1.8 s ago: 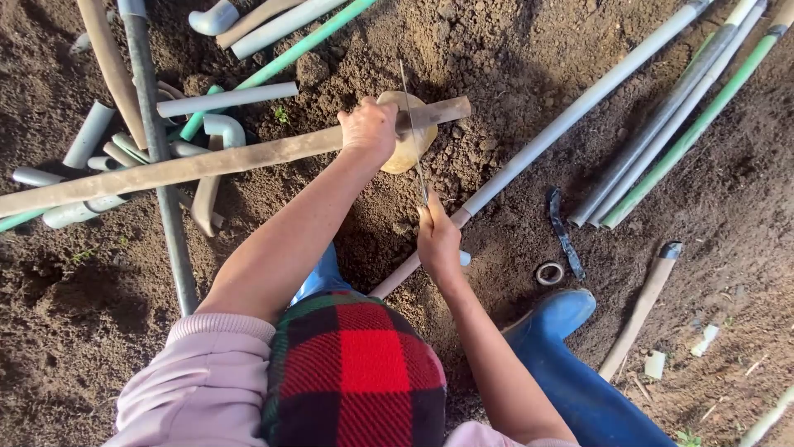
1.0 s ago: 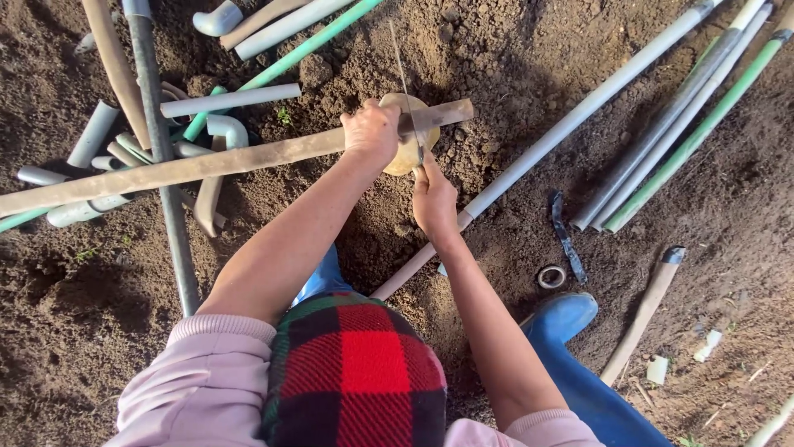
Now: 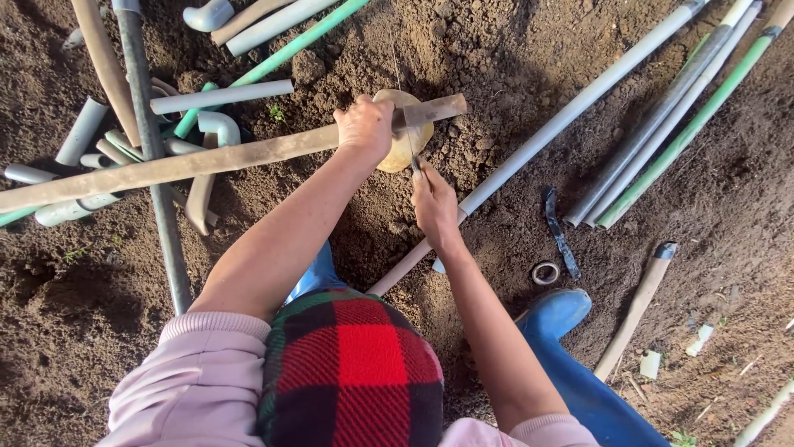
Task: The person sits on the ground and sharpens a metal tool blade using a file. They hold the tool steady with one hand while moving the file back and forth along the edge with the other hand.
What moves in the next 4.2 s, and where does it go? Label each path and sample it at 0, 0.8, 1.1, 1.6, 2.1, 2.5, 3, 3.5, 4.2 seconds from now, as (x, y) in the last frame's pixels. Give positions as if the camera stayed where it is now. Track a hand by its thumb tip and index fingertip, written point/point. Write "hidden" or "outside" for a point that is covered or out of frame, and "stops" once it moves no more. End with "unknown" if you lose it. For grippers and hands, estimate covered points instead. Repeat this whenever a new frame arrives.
thin hacksaw blade: (407, 120) (404, 111) (406, 112) (411, 153) (407, 122) (412, 159) (410, 134) (404, 137) (412, 140)
right hand: (419, 176)/(416, 161) (422, 177)/(417, 164) (421, 177)/(416, 165) (428, 218)/(420, 204) (422, 190)/(418, 177) (430, 223)/(424, 209) (424, 202)/(421, 187) (423, 205)/(418, 192) (429, 207)/(428, 194)

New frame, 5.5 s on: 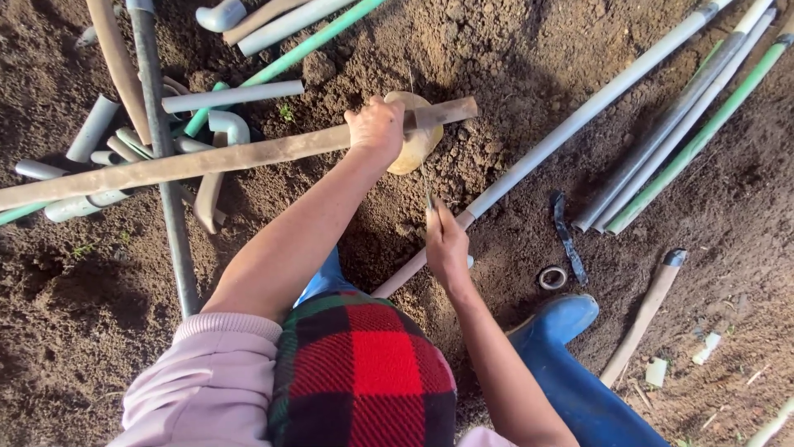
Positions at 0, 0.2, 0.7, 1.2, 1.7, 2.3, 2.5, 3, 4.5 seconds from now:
thin hacksaw blade: (422, 153) (415, 114) (425, 165) (419, 130) (416, 111) (423, 161) (414, 111) (416, 149) (412, 117)
right hand: (433, 213)/(432, 198) (428, 178)/(427, 165) (439, 226)/(439, 212) (428, 193)/(430, 181) (429, 174)/(427, 161) (426, 220)/(429, 208) (426, 173)/(427, 160) (427, 219)/(427, 204) (422, 171)/(421, 150)

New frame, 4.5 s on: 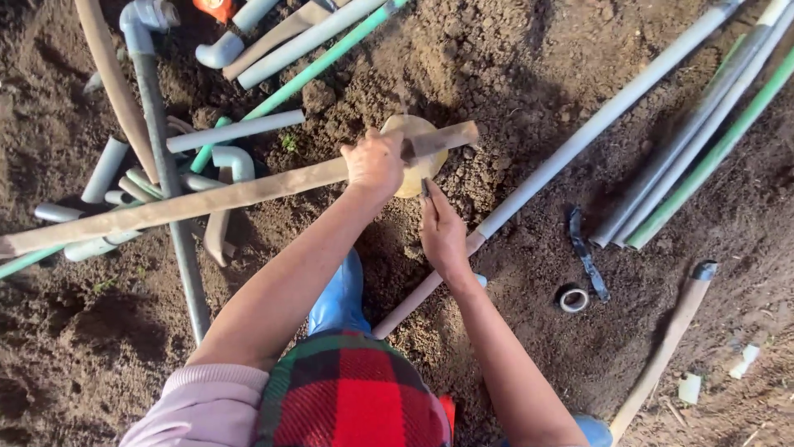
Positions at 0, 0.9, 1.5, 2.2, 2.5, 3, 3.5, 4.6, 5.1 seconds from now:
thin hacksaw blade: (413, 147) (430, 196) (429, 188) (422, 162) (426, 180) (431, 196) (420, 154) (422, 167) (426, 194)
right hand: (426, 201)/(425, 178) (437, 251)/(439, 232) (447, 250)/(444, 230) (433, 225)/(433, 204) (443, 243)/(442, 223) (444, 258)/(443, 236) (432, 211)/(434, 191) (437, 226)/(437, 203) (436, 257)/(436, 234)

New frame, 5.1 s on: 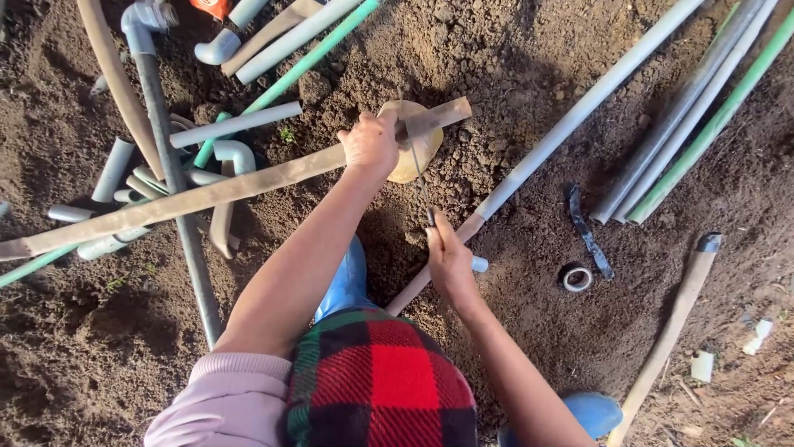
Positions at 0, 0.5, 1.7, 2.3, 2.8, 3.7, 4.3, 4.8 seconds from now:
thin hacksaw blade: (418, 171) (412, 143) (423, 168) (417, 165) (421, 169) (417, 165) (408, 118) (420, 172)
right hand: (430, 232)/(430, 211) (425, 200)/(426, 180) (435, 221)/(439, 198) (434, 221)/(434, 202) (432, 226)/(435, 206) (434, 223)/(434, 203) (425, 178)/(425, 158) (429, 226)/(432, 205)

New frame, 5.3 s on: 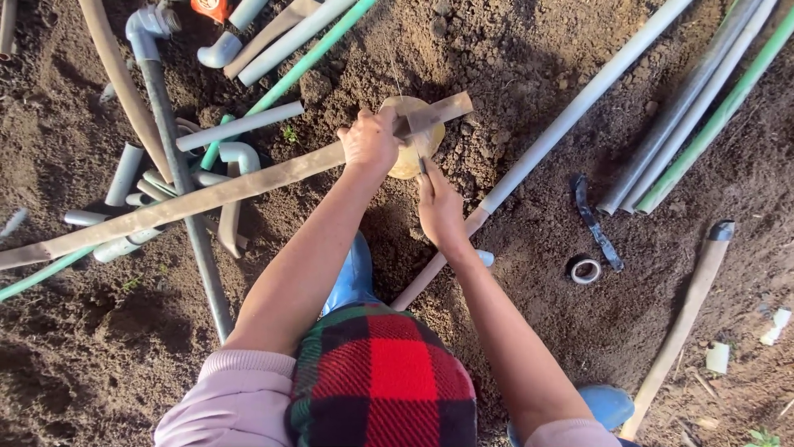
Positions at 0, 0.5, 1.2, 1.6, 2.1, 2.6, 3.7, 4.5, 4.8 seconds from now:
thin hacksaw blade: (408, 124) (416, 160) (420, 172) (402, 116) (420, 167) (396, 106) (420, 166) (418, 173) (394, 98)
right hand: (425, 179)/(425, 160) (424, 217)/(427, 198) (437, 234)/(438, 213) (424, 167)/(422, 150) (434, 223)/(435, 204) (417, 161)/(416, 140) (430, 217)/(430, 199) (431, 229)/(432, 208) (413, 158)/(413, 137)

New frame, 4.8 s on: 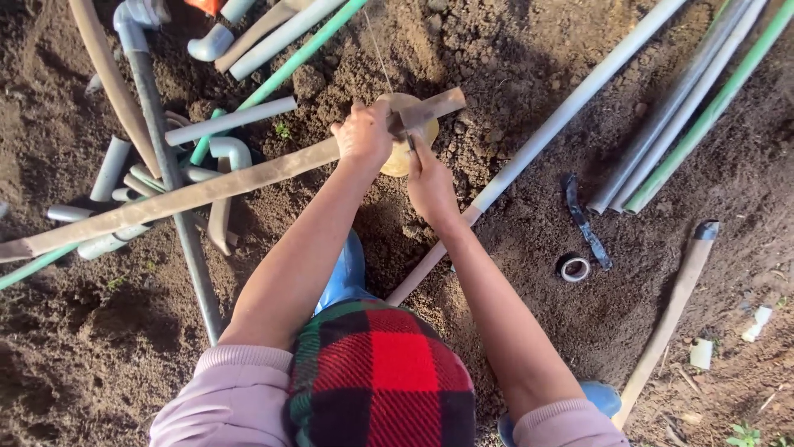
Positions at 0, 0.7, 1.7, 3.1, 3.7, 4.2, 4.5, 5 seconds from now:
thin hacksaw blade: (391, 93) (408, 138) (398, 106) (418, 168) (416, 166) (410, 148) (416, 172) (406, 137)
right hand: (409, 154)/(409, 133) (425, 193)/(424, 176) (421, 164)/(419, 147) (430, 223)/(431, 204) (435, 223)/(436, 205) (423, 204)/(427, 186) (428, 231)/(430, 211) (421, 194)/(426, 176)

